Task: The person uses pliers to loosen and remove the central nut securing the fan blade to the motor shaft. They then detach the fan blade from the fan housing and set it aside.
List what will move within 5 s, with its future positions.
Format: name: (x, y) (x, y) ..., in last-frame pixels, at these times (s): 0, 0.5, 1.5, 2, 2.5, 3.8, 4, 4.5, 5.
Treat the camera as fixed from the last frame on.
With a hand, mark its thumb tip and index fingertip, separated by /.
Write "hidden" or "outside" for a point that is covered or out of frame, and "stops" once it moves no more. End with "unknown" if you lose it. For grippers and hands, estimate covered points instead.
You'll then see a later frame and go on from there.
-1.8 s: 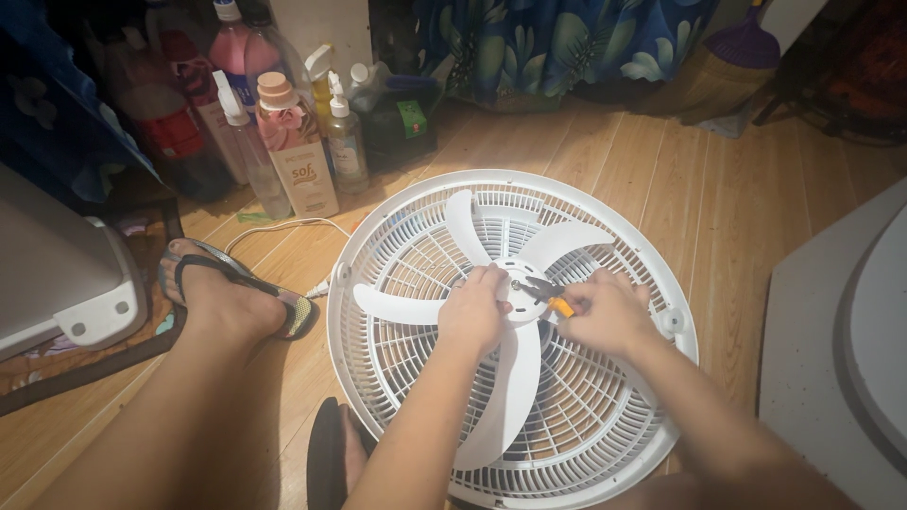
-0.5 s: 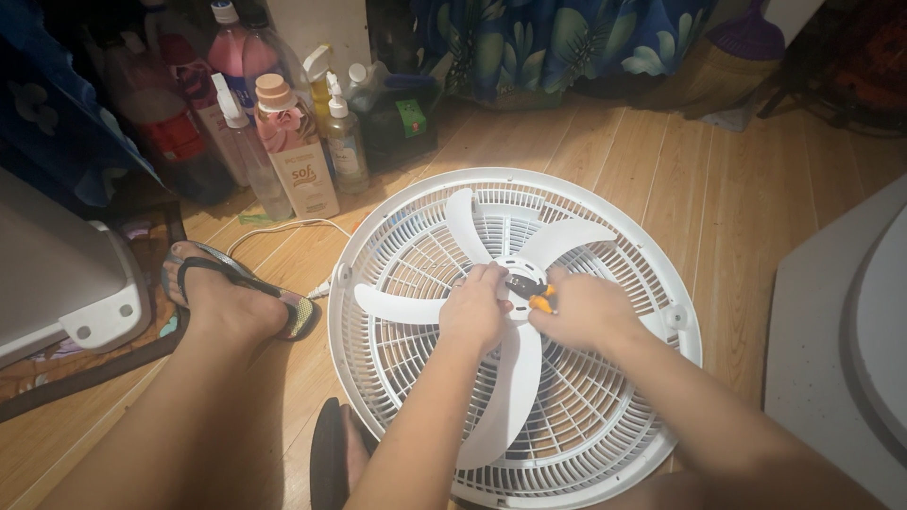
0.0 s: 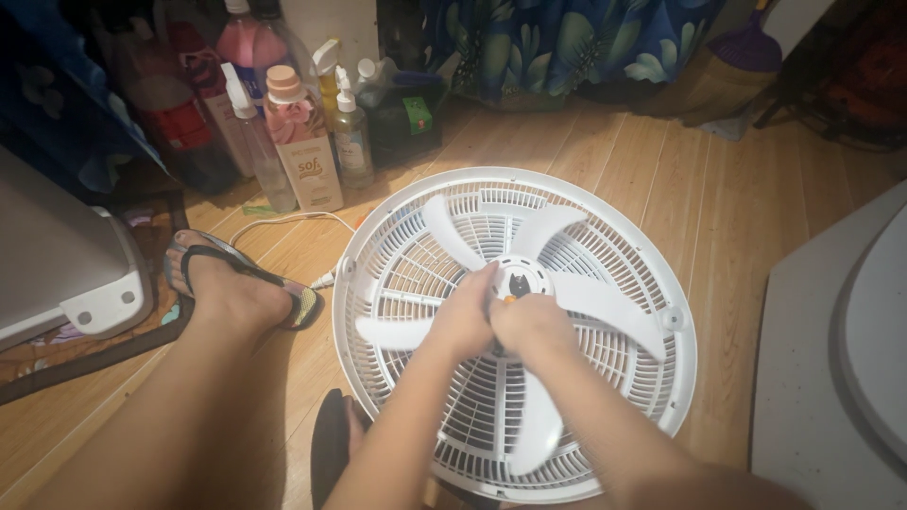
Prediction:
orange and black pliers: (516, 296) (518, 299) (529, 298) (572, 319) (599, 318) (629, 310) (628, 280) (545, 290) (541, 295)
left hand: (500, 314)/(495, 267) (466, 312)/(443, 311) (505, 318)/(499, 305) (525, 280)/(526, 272) (522, 283)/(524, 274) (513, 276)/(520, 261) (517, 275)/(515, 263) (519, 287)/(514, 280) (512, 272)/(508, 260)
right hand: (497, 300)/(522, 325) (506, 307)/(520, 336) (514, 320)/(540, 319) (562, 355)/(585, 348) (574, 333)/(592, 320) (626, 321)/(637, 328) (625, 300)/(628, 294) (535, 300)/(548, 267) (532, 301)/(559, 276)

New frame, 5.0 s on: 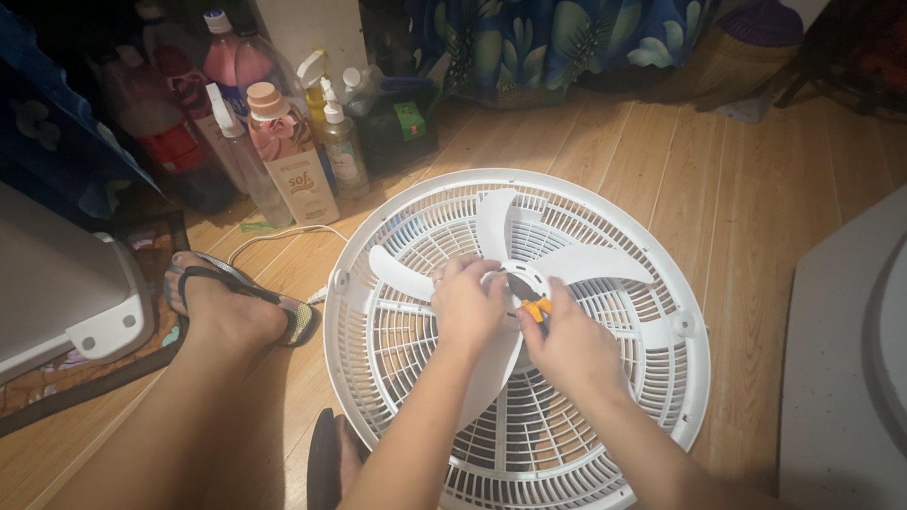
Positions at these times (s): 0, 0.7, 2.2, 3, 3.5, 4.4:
orange and black pliers: (534, 306) (541, 317) (536, 306) (569, 296) (550, 295) (506, 288)
left hand: (503, 282)/(498, 269) (487, 284)/(492, 269) (469, 306)/(470, 287) (515, 297)/(509, 294) stops
right hand: (523, 313)/(553, 284) (559, 301)/(530, 324) (535, 305)/(553, 328) (560, 304)/(570, 299) (549, 290)/(567, 295) (507, 283)/(528, 260)

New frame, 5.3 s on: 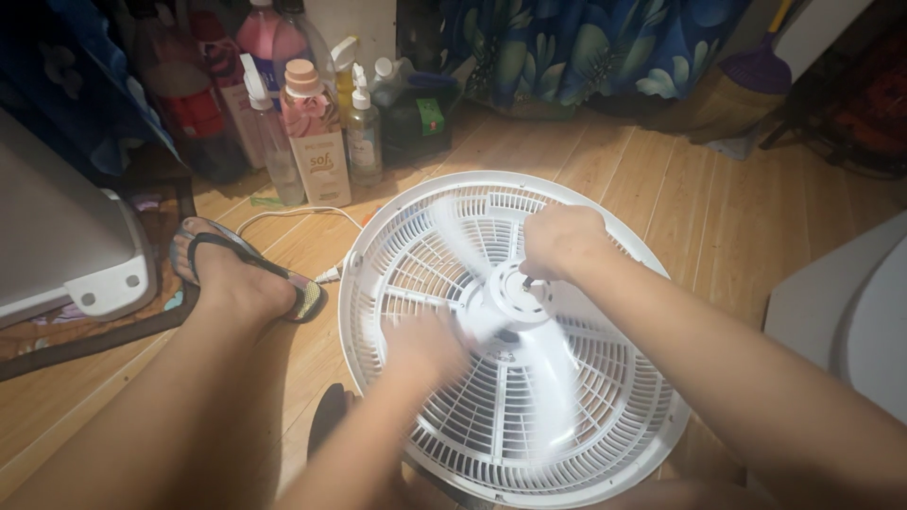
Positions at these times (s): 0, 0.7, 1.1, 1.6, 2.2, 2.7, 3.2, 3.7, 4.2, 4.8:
orange and black pliers: (530, 278) (527, 279) (562, 287) (560, 282) (548, 283) (542, 282) (536, 279) stops
left hand: (471, 339)/(452, 315) (530, 418)/(511, 389) (524, 308)/(516, 293) (527, 289)/(523, 291) (527, 299)/(524, 288) (526, 297)/(524, 290) (527, 297)/(523, 290) (507, 295)/(508, 281) (473, 321)/(447, 317) (522, 405)/(494, 351)
right hand: (526, 276)/(545, 253) (528, 276)/(555, 262) (563, 279)/(578, 285) (563, 276)/(575, 281) (548, 277)/(569, 279) (545, 276)/(567, 279) (538, 276)/(567, 265) (533, 274)/(549, 257) (531, 271)/(552, 262) (529, 270)/(544, 250)

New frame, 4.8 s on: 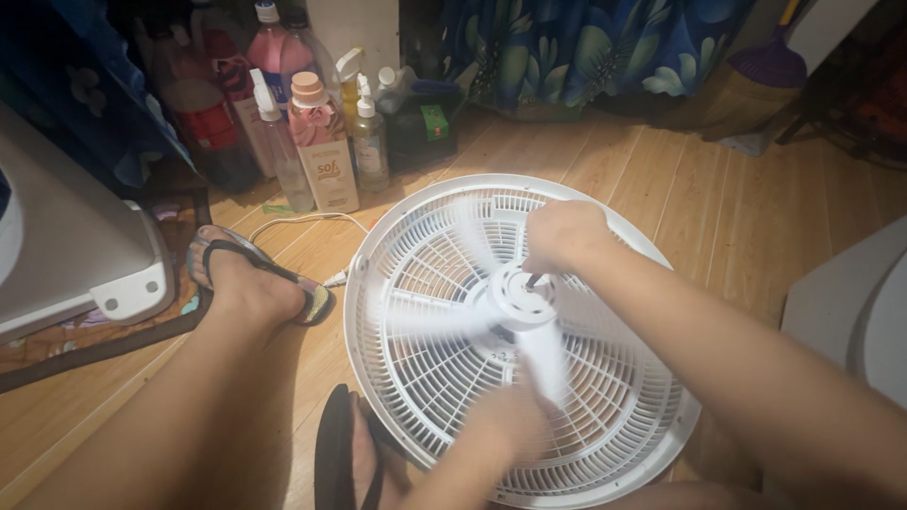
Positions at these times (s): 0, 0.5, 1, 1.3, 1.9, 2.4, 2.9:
orange and black pliers: (534, 278) (531, 279) (532, 282) (533, 279) (536, 280) (649, 318) (630, 354)
left hand: (528, 406)/(500, 352) (555, 406)/(530, 368) (571, 423)/(551, 374) (505, 334)/(478, 289) (517, 326)/(503, 305) (512, 337)/(506, 301) (488, 317)/(480, 275)
right hand: (533, 272)/(548, 251) (529, 276)/(548, 256) (529, 277)/(550, 255) (530, 276)/(552, 253) (542, 270)/(559, 268) (647, 334)/(657, 313) (617, 311)/(607, 291)

